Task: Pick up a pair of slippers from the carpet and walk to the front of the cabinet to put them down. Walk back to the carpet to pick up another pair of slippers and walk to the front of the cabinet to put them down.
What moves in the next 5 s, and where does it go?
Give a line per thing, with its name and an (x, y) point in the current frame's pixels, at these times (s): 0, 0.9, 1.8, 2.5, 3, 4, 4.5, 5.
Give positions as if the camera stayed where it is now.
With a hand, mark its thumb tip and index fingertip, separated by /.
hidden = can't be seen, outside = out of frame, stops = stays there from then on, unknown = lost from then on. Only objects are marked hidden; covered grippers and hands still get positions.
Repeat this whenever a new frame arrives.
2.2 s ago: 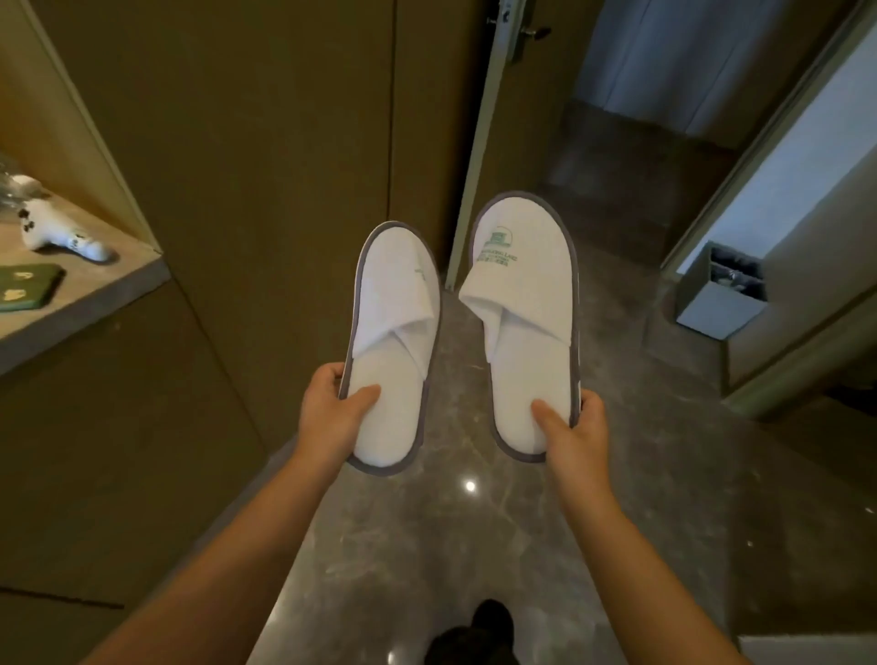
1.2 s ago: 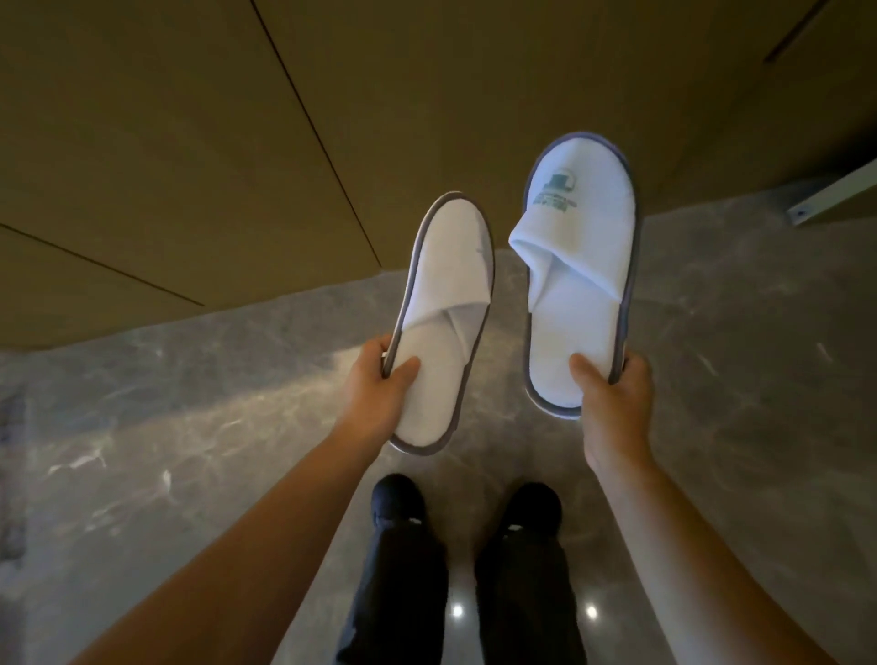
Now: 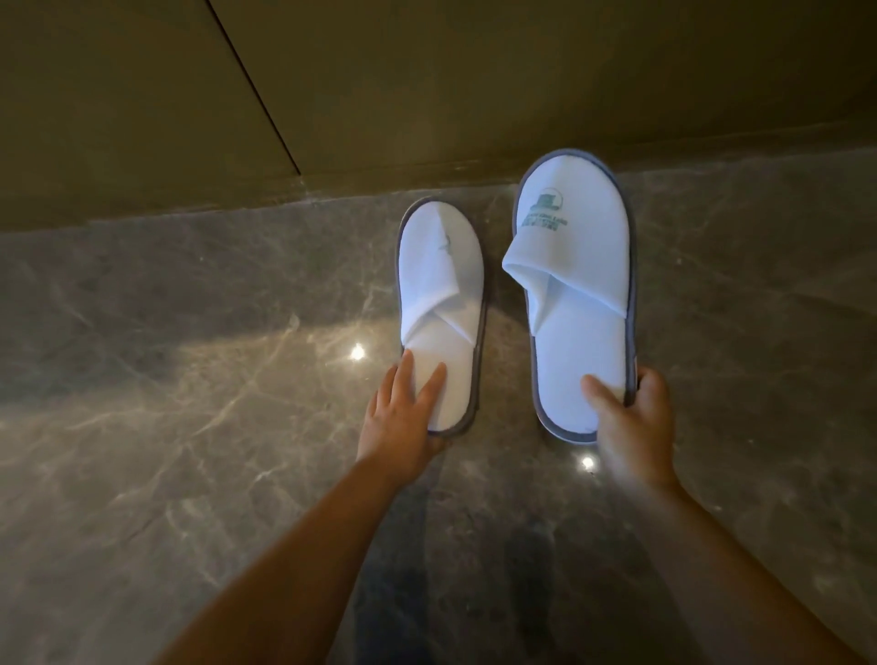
white slipper with faint logo: (441, 315) (425, 295) (443, 297) (486, 304) (504, 302) (651, 276) (719, 203) (719, 203)
white slipper with green logo: (575, 295) (323, 300) (296, 341) (333, 318) stops
left hand: (449, 435)/(436, 358) (321, 378)/(313, 357) (301, 420)/(256, 374) (375, 402)/(311, 345) (416, 390)/(372, 318) (512, 406)/(479, 330) (520, 377)/(484, 336) unknown
right hand: (582, 373)/(608, 362) (354, 398)/(380, 352) (409, 388)/(468, 331) (452, 400)/(512, 343) (470, 401)/(533, 342) (626, 356)/(666, 309) (677, 375)/(662, 368) unknown

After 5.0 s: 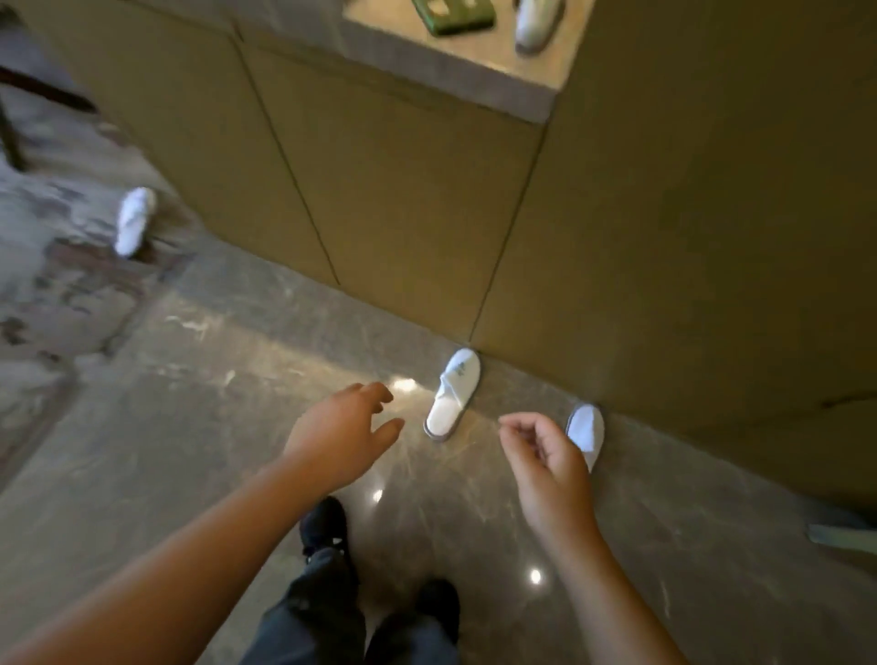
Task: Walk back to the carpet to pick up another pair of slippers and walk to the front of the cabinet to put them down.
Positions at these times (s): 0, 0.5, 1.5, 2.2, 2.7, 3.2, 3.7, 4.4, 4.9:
white slipper with green logo: (134, 221) (134, 221) (134, 221) (134, 221) (135, 220) (116, 216) outside outside outside
left hand: (405, 409)/(395, 384) outside outside outside (62, 221)/(69, 222) (50, 216)/(56, 218) outside outside outside
right hand: (497, 425)/(495, 434) outside outside outside (120, 233)/(148, 219) (106, 225)/(123, 215) outside outside outside

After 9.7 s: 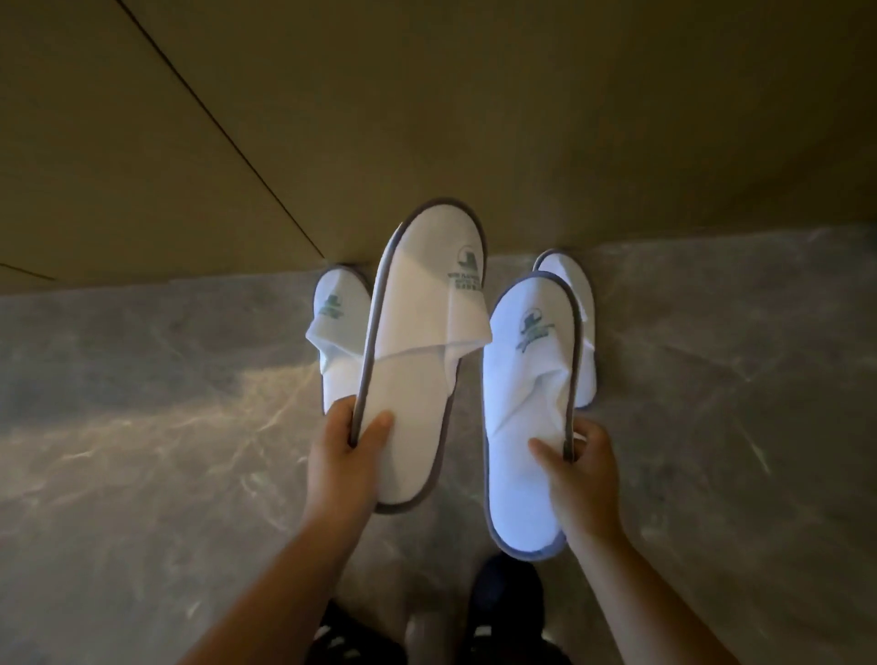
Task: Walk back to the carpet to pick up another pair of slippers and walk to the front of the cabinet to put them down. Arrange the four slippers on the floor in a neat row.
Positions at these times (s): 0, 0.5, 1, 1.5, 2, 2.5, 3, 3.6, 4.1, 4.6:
white slipper with green logo: (340, 343) (340, 343) (340, 343) (341, 357) (353, 353) (350, 344) (370, 349) (359, 347) (352, 354) (352, 354)
white slipper with green logo: (530, 414) (501, 351) (504, 348) (504, 348) (504, 348) (504, 348) (504, 348) (504, 348) (504, 348) (480, 346)
white slipper with green logo: (422, 354) (427, 344) (379, 342) (279, 378) (281, 364) stops
left hand: (386, 409)/(388, 409) (406, 368)/(405, 369) (366, 388)/(353, 373) (263, 398)/(239, 374) (293, 393)/(245, 362) (311, 407)/(265, 367) (311, 406)/(265, 369) (312, 406)/(270, 366) (363, 406)/(341, 357) (386, 410)/(366, 359)
right hand: (527, 436)/(552, 423) (492, 366)/(521, 346) (386, 366)/(396, 343) (324, 391)/(335, 363) (336, 399)/(361, 367) (317, 407)/(358, 363) (339, 408)/(377, 362) (324, 404)/(367, 359) (402, 398)/(445, 367) (443, 403)/(483, 369)

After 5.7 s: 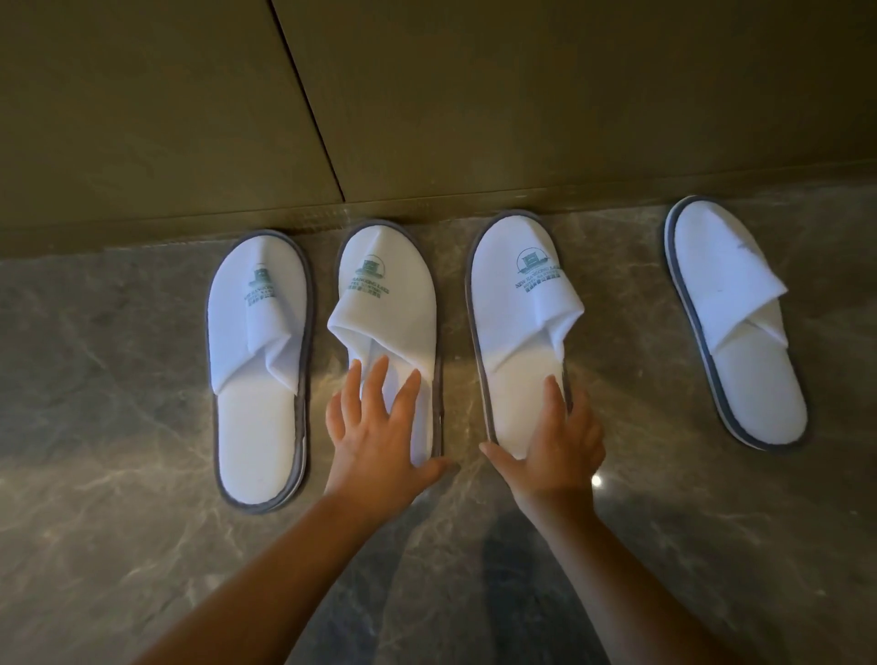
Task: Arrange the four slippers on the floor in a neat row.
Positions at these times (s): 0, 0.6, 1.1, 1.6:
white slipper with faint logo: (736, 322) (749, 324) (679, 334) (657, 330)
left hand: (455, 449)/(417, 357) (551, 469)/(549, 364) (569, 464)/(579, 375) (562, 469)/(562, 377)
right hand: (479, 437)/(549, 370) (691, 419)/(788, 381) (636, 438)/(714, 394) (609, 428)/(693, 392)

